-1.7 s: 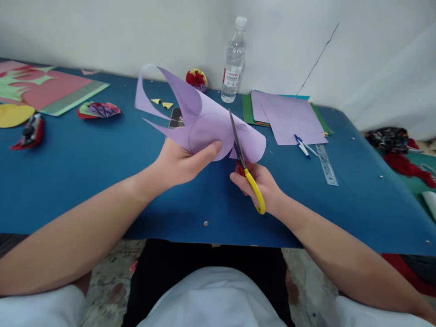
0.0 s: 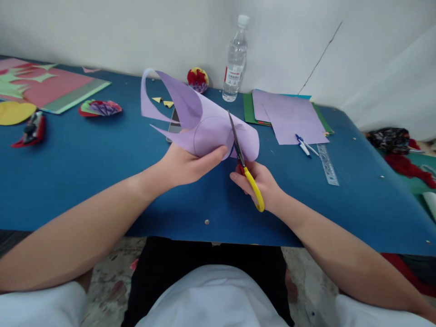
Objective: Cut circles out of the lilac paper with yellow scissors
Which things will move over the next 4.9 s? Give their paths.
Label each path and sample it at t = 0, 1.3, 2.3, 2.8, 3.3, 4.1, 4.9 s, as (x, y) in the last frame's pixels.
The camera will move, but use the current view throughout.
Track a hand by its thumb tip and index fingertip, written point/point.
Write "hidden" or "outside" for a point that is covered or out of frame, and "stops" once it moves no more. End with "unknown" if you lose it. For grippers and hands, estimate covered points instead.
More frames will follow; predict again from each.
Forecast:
lilac paper with circle outlines and cutouts: (208, 125) (199, 132) (199, 128) (198, 128) (198, 129) (198, 131) (207, 115)
left hand: (228, 151)/(226, 150) (231, 161)/(227, 161) (230, 158)/(227, 162) (230, 160)/(227, 164) (229, 161)/(228, 163) (233, 165)/(224, 166) (227, 136)/(218, 143)

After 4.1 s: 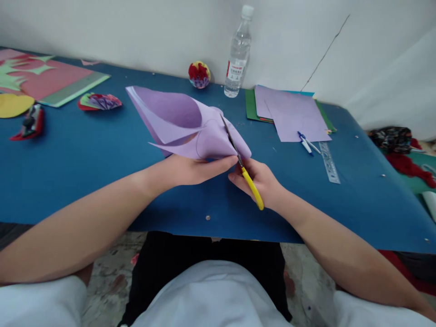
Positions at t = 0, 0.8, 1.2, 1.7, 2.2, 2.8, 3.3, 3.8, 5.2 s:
lilac paper with circle outlines and cutouts: (200, 125) (210, 109) (213, 109) (224, 116) (224, 116) (224, 116) (224, 113) (219, 112) (225, 118)
left hand: (235, 160)/(226, 162) (230, 131)/(220, 138) (237, 133)/(225, 140) (236, 138)/(233, 133) (235, 140)/(235, 129) (236, 140)/(231, 138) (236, 139)/(233, 127) (233, 138)/(231, 122) (221, 113)/(224, 110)
right hand: (225, 177)/(238, 176) (228, 173)/(241, 174) (234, 176)/(239, 175) (235, 185)/(238, 179) (234, 181)/(239, 180) (232, 182)/(241, 183) (232, 179)/(240, 184) (230, 179)/(242, 183) (229, 176)/(240, 179)

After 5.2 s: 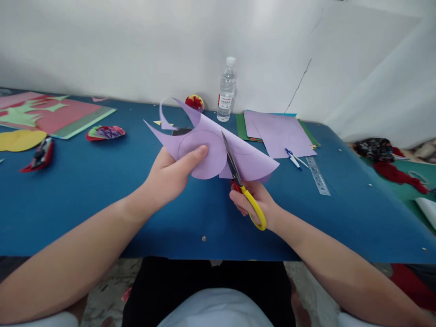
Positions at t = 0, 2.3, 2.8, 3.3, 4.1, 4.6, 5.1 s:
lilac paper with circle outlines and cutouts: (215, 147) (210, 147) (210, 146) (210, 144) (210, 144) (206, 144) (202, 141)
left hand: (211, 144)/(214, 140) (210, 148)/(210, 145) (209, 148)/(210, 148) (211, 144)/(212, 146) (216, 151)/(216, 152) (206, 149)/(200, 162) (205, 149)/(200, 153)

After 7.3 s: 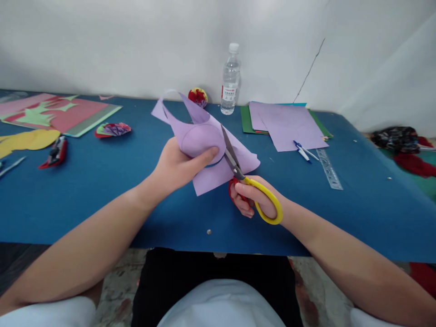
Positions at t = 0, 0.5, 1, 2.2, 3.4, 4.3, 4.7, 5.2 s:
yellow and red handled scissors: (240, 177) (243, 173) (242, 175) (238, 174) (238, 176) (235, 185) (239, 183) (234, 180)
lilac paper with circle outlines and cutouts: (211, 144) (212, 142) (210, 139) (216, 139) (209, 140) (193, 129) (187, 124) (196, 124)
left hand: (220, 150)/(216, 144) (225, 170)/(225, 146) (215, 163)/(223, 147) (221, 144)/(222, 146) (220, 152)/(213, 160) unknown
right hand: (229, 186)/(235, 196) (231, 182)/(236, 193) (234, 182)/(235, 197) (226, 179)/(230, 192) (237, 177)/(230, 196) (244, 179)/(230, 214) (247, 178)/(232, 211) (234, 182)/(227, 201)

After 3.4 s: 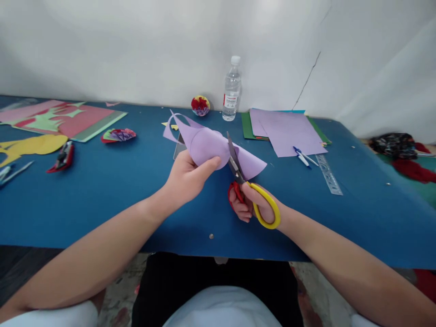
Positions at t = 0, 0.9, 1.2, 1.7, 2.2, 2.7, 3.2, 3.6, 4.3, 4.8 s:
yellow and red handled scissors: (241, 181) (239, 190) (242, 188) (237, 185) (240, 182) (240, 180) (239, 181) (238, 181) (232, 193) (235, 191)
lilac paper with circle outlines and cutouts: (214, 147) (200, 136) (194, 132) (203, 132) (205, 142) (210, 141) (211, 150) (212, 147) (216, 162) (218, 161)
right hand: (240, 182)/(233, 201) (247, 184)/(234, 218) (251, 183)/(235, 216) (237, 187)/(230, 206) (240, 185)/(230, 203) (238, 183)/(230, 200) (236, 183)/(230, 202) (235, 183)/(230, 202) (233, 190)/(232, 221) (233, 191)/(231, 218)

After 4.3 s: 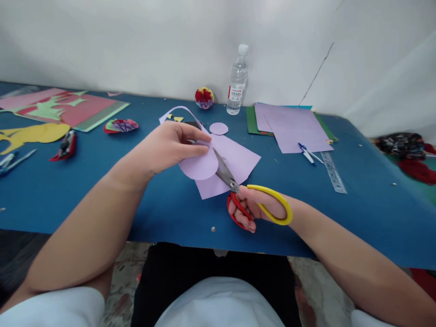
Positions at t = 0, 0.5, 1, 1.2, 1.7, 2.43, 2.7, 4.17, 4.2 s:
left hand: (213, 151)/(213, 142) (214, 157)/(218, 140) (207, 162)/(217, 134) (208, 162)/(218, 134) (209, 169)/(221, 135) (215, 175)/(228, 141) stops
right hand: (237, 183)/(233, 214) (237, 185)/(232, 212) (238, 188)/(238, 211) (238, 187)/(237, 213) (236, 189)/(239, 211) (235, 192)/(235, 207) (234, 194)/(235, 207) (233, 190)/(237, 205) (233, 190)/(237, 205)

